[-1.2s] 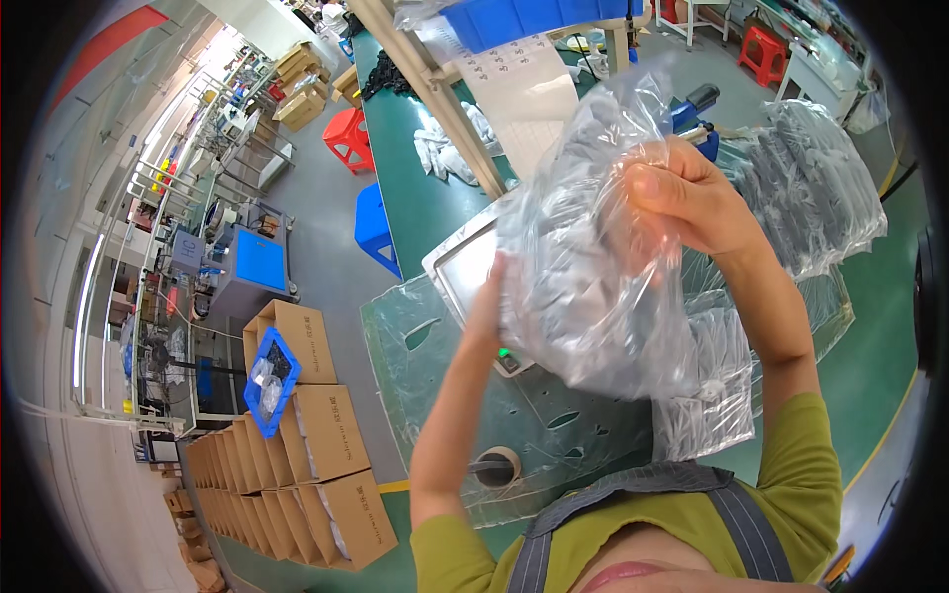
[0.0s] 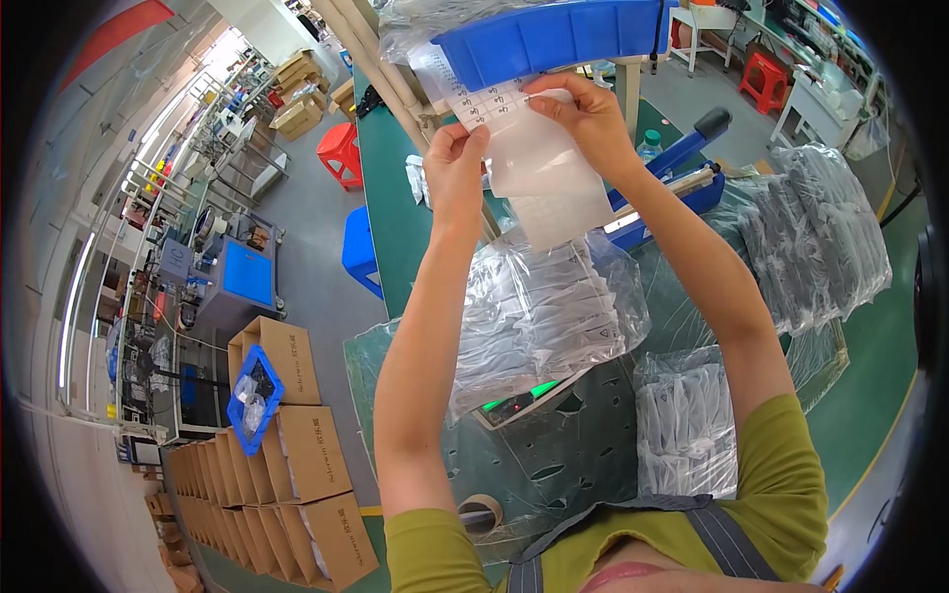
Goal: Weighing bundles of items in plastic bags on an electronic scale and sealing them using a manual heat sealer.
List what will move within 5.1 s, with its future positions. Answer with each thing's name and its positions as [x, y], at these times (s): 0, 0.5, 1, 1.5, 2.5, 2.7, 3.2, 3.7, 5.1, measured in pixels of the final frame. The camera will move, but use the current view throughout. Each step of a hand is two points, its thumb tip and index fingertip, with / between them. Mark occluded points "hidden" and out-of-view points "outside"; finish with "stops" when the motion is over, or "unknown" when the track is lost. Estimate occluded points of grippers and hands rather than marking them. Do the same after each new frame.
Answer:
clear plastic bag of grey bundled items: [537, 314] [537, 314] [540, 308] [542, 288] [688, 287] [694, 287] [686, 271] [676, 281] [668, 277]
blue manual heat sealer: [667, 200] [667, 200] [667, 200] [667, 200] [667, 200] [667, 200] [667, 200] [667, 200] [645, 208]
left hand: [483, 126]/[482, 126] [365, 314]/[374, 302] [329, 466]/[336, 453] [360, 485]/[368, 467] [653, 251]/[674, 258] [661, 258]/[676, 273] [638, 199]/[657, 215] [605, 192]/[603, 201] [660, 253]/[636, 248]
right hand: [536, 102]/[530, 92] [552, 317]/[546, 310] [564, 266]/[573, 240] [630, 293]/[632, 313] [794, 259]/[794, 270] [792, 255]/[778, 242] [740, 176]/[740, 203] [690, 174]/[695, 198] [697, 158]/[701, 141]

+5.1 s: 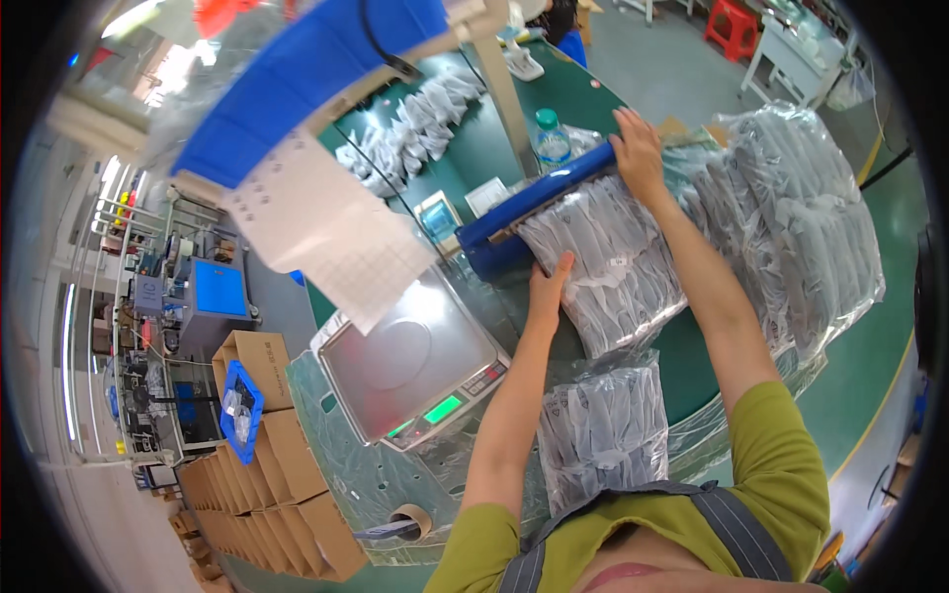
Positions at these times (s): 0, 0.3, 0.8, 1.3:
clear plastic bag of grey bundled items: [605, 264] [618, 274] [619, 428] [612, 424]
blue manual heat sealer: [541, 208] [557, 218] stops
left hand: [570, 255]/[551, 244] [588, 257]/[571, 245] [582, 451]/[569, 419] [539, 421]/[566, 410]
right hand: [616, 132]/[621, 110] [642, 223]/[645, 223] [684, 407]/[684, 394] [654, 421]/[646, 399]

